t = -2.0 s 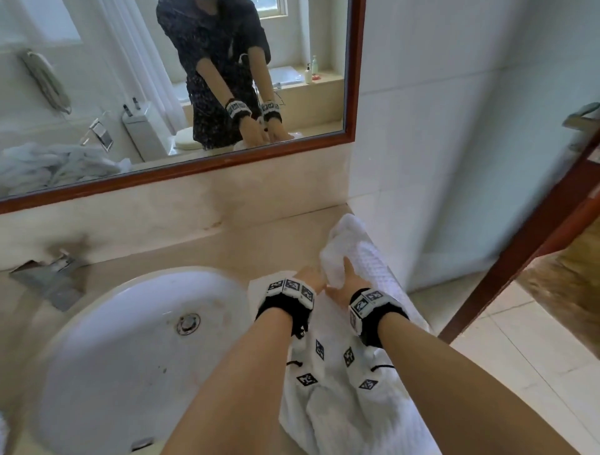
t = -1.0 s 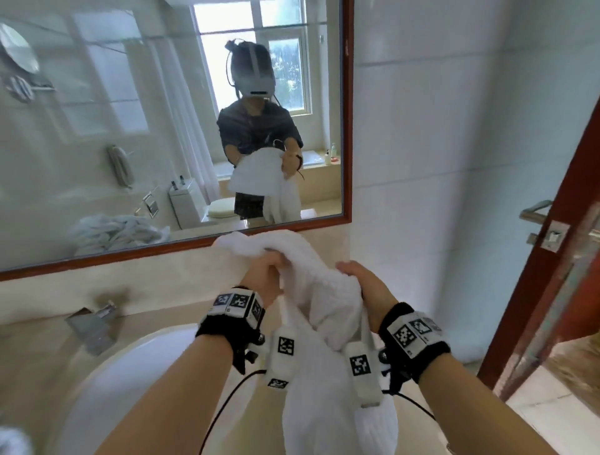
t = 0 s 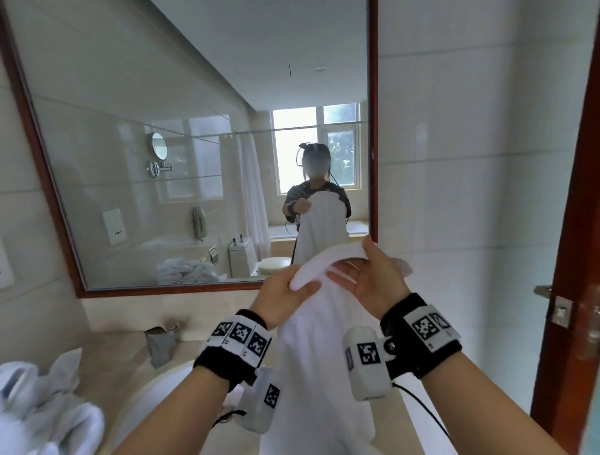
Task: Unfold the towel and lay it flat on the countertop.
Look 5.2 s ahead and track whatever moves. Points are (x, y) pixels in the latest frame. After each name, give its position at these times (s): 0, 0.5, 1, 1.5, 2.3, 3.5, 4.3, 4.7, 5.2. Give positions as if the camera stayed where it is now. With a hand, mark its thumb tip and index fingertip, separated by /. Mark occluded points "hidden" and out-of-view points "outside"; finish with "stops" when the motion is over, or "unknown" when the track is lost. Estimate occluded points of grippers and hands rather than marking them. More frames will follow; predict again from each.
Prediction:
white textured towel: (321, 342) (299, 389) hidden hidden outside (311, 366) (322, 377) (322, 380) (320, 442)
left hand: (319, 280)/(311, 286) (240, 375)/(232, 404) outside outside outside (242, 294)/(245, 300) (297, 358)/(289, 346) (302, 383)/(300, 369) outside
right hand: (361, 236)/(342, 245) (385, 112)/(311, 142) unknown

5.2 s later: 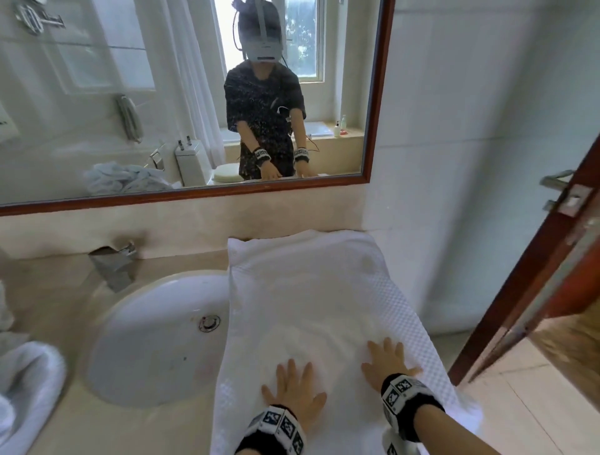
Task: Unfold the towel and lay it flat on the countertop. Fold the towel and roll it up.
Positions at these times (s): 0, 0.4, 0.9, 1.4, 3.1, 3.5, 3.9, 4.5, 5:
white textured towel: (323, 342) (320, 359) (314, 350) (314, 362) (324, 353) (346, 365) (379, 350) (384, 351) (370, 351)
left hand: (321, 394)/(308, 364) (298, 406)/(285, 373) (297, 410)/(278, 369) (274, 411)/(261, 380) (229, 428)/(216, 448) (247, 408)/(235, 398) (438, 440)/(423, 416) outside/(460, 452) (308, 330)/(304, 322)
right hand: (368, 361)/(368, 339) (357, 390)/(357, 361) (356, 382)/(363, 351) (356, 387)/(356, 357) (230, 352)/(244, 336) (281, 299)/(283, 294) (396, 324)/(390, 320) (409, 341)/(402, 343) (342, 298)/(338, 290)

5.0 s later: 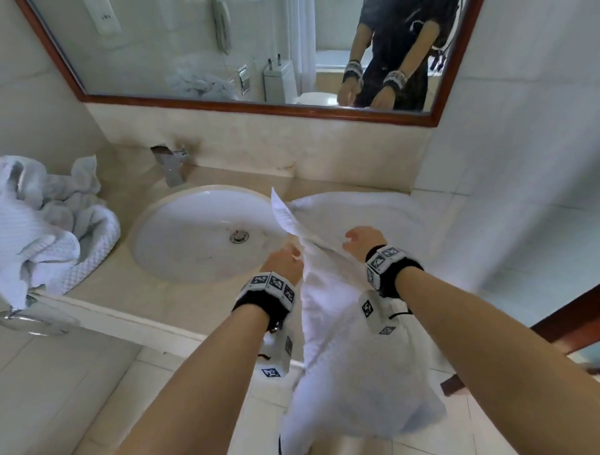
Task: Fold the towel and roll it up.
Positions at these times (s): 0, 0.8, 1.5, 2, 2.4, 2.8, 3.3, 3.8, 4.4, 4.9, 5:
white textured towel: (352, 300) (369, 270) (366, 274) (348, 261) (347, 281) (346, 293) (348, 312) (356, 317) (349, 337) (361, 324) (360, 324)
left hand: (295, 259)/(297, 252) (381, 170)/(383, 159) (335, 206)/(331, 210) (316, 182)/(314, 176) (310, 239)/(307, 233) (310, 278)/(307, 267) (309, 350)/(290, 325) (308, 351)/(295, 362) (321, 434)/(317, 438) (301, 355)/(299, 326) (297, 359)/(310, 348)
right hand: (345, 243)/(347, 235) (404, 220)/(397, 229) (398, 248)/(423, 254) (389, 206)/(403, 206) (362, 235)/(372, 258) (387, 275)/(392, 279) (373, 379)/(395, 372) (418, 393)/(430, 392) outside/(419, 437) (471, 396)/(445, 359) (472, 409)/(448, 360)

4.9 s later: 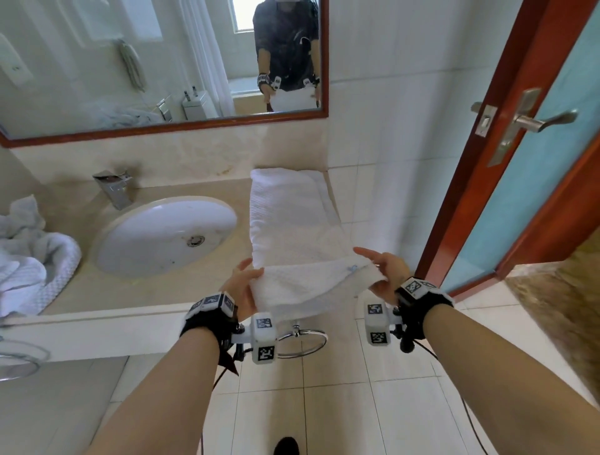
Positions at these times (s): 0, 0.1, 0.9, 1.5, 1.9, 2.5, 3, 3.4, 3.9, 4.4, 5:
white textured towel: (300, 244) (298, 240) (275, 255) (278, 256) (278, 250) (279, 250) (288, 245) (290, 241) (291, 242) (287, 250) (289, 260)
left hand: (264, 273)/(260, 261) (261, 272)/(269, 264) (224, 308)/(224, 312) (229, 311)/(227, 310) (235, 303)/(232, 303) (260, 324)/(259, 301) (281, 321)/(287, 308) (293, 309)/(288, 271) (282, 292)/(297, 269) (277, 299)/(284, 277) (278, 325)/(286, 297)
right hand: (376, 265)/(359, 252) (376, 269)/(359, 250) (333, 321)/(322, 283) (326, 305)/(338, 306) (286, 329)/(279, 302) (285, 297)/(282, 292) (320, 334)/(309, 285) (313, 288)/(306, 274) (305, 305)/(302, 285) (314, 310)/(309, 285) (305, 315)/(304, 292)

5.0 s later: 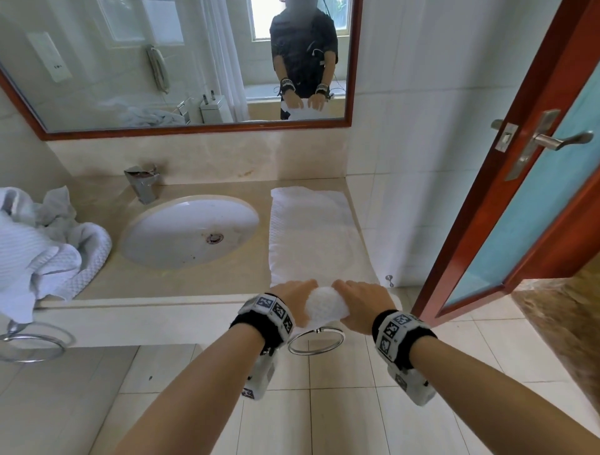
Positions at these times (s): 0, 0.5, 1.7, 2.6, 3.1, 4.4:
white textured towel: (319, 258) (317, 256) (317, 247) (307, 214) (305, 213) (308, 206)
left hand: (308, 318)/(314, 293) (303, 299)/(303, 294) (309, 301)/(309, 272) (292, 238)/(298, 221) (290, 248)/(299, 230) (293, 229)/(296, 229)
right hand: (334, 310)/(332, 289) (351, 321)/(333, 278) (338, 305)/(329, 272) (320, 240)/(315, 222) (325, 269)/(321, 236) (305, 249)/(314, 228)

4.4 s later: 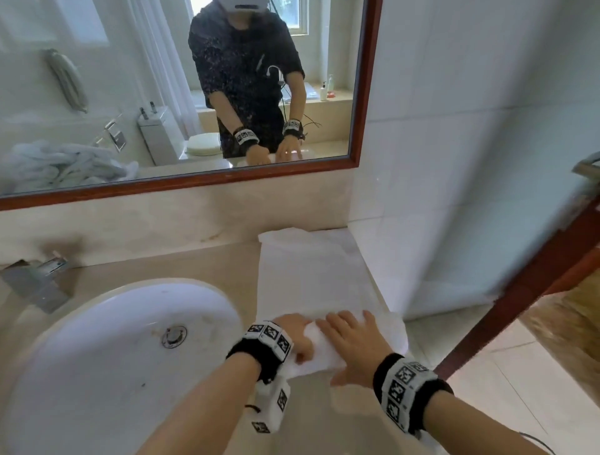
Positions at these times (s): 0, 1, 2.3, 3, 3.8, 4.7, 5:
white textured towel: (321, 305) (311, 308) (310, 302) (285, 306) (294, 296) outside outside
left hand: (307, 360)/(307, 344) (305, 346)/(307, 300) (292, 331)/(295, 302) (263, 324)/(278, 276) (294, 292)/(276, 296) outside outside
right hand: (332, 394)/(334, 338) (322, 339)/(319, 326) (325, 258)/(327, 251) (293, 319)/(293, 304) (288, 303)/(287, 303) outside outside

